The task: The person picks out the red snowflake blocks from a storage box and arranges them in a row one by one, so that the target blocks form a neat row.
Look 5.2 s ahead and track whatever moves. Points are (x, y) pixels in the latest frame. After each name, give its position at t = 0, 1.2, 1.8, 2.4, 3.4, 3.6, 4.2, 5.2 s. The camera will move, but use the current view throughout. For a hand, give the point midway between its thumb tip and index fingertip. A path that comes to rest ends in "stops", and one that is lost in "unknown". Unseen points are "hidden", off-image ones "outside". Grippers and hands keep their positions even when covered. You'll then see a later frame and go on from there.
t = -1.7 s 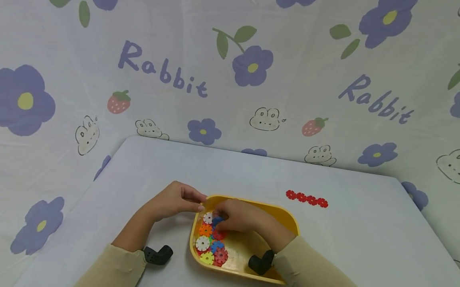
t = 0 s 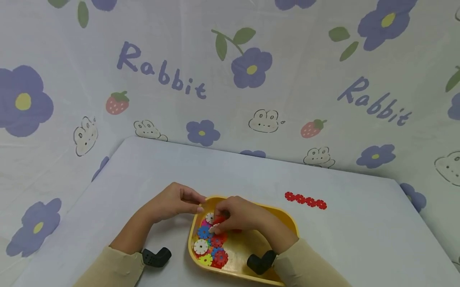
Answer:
red snowflake block: (219, 221) (220, 214) (263, 198) (305, 182) (338, 199) (338, 200) (332, 204) (332, 208)
right hand: (221, 220) (220, 216) (234, 200) (293, 178) (327, 192) (327, 193) (326, 199) (324, 192)

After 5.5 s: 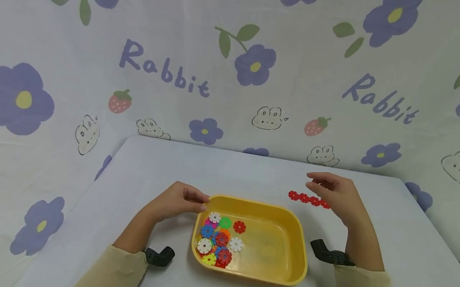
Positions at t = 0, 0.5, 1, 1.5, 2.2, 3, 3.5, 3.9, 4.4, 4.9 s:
red snowflake block: (222, 239) (222, 239) (222, 239) (221, 231) (248, 196) (330, 184) (347, 202) stops
right hand: (304, 176) (239, 205) (226, 228) (225, 224) (250, 194) (323, 181) (340, 194) (342, 199) stops

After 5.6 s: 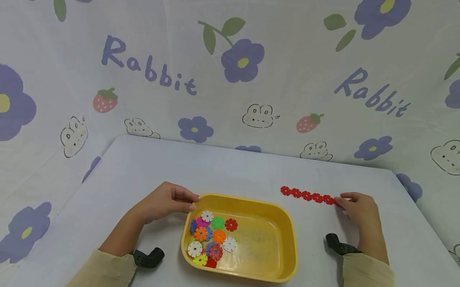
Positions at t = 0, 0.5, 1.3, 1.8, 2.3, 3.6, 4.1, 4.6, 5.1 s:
red snowflake block: (231, 225) (231, 225) (231, 224) (231, 229) (226, 223) (355, 201) (352, 202) stops
right hand: (332, 191) (289, 172) (233, 220) (236, 223) (233, 220) (347, 196) (344, 196) stops

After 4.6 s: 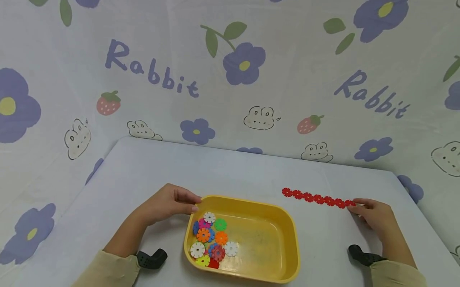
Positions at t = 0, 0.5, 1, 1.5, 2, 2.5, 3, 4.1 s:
red snowflake block: (217, 253) (217, 253) (217, 253) (217, 253) (216, 248) (214, 219) (254, 178) (276, 190)
right hand: (344, 198) (344, 198) (305, 174) (222, 224) (222, 239) (218, 214) (253, 174) (274, 186)

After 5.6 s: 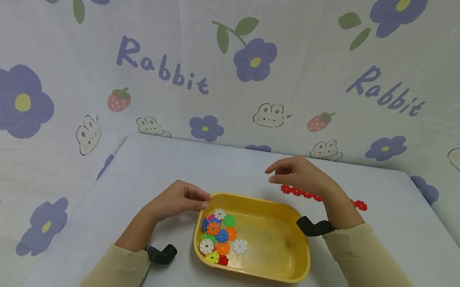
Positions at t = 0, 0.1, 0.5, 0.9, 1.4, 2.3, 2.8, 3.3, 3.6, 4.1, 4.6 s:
red snowflake block: hidden hidden hidden hidden hidden (211, 234) (219, 211) (239, 186) (269, 163) (291, 182) (275, 186)
right hand: (268, 176) (262, 180) (227, 236) (217, 233) (219, 226) (216, 228) (220, 209) (238, 183) (265, 164) (285, 176) (271, 184)

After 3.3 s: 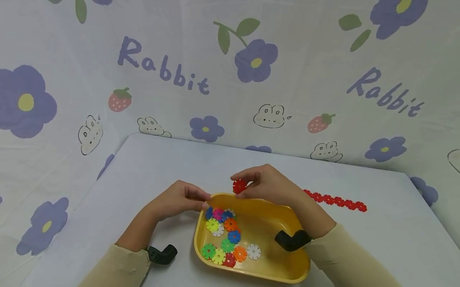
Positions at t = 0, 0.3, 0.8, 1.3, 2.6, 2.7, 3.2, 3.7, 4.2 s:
red snowflake block: (239, 187) (269, 164) (291, 183) (275, 187) stops
right hand: (238, 184) (265, 164) (285, 177) (271, 185) (272, 186) (273, 186) (277, 170) (236, 225) (228, 242)

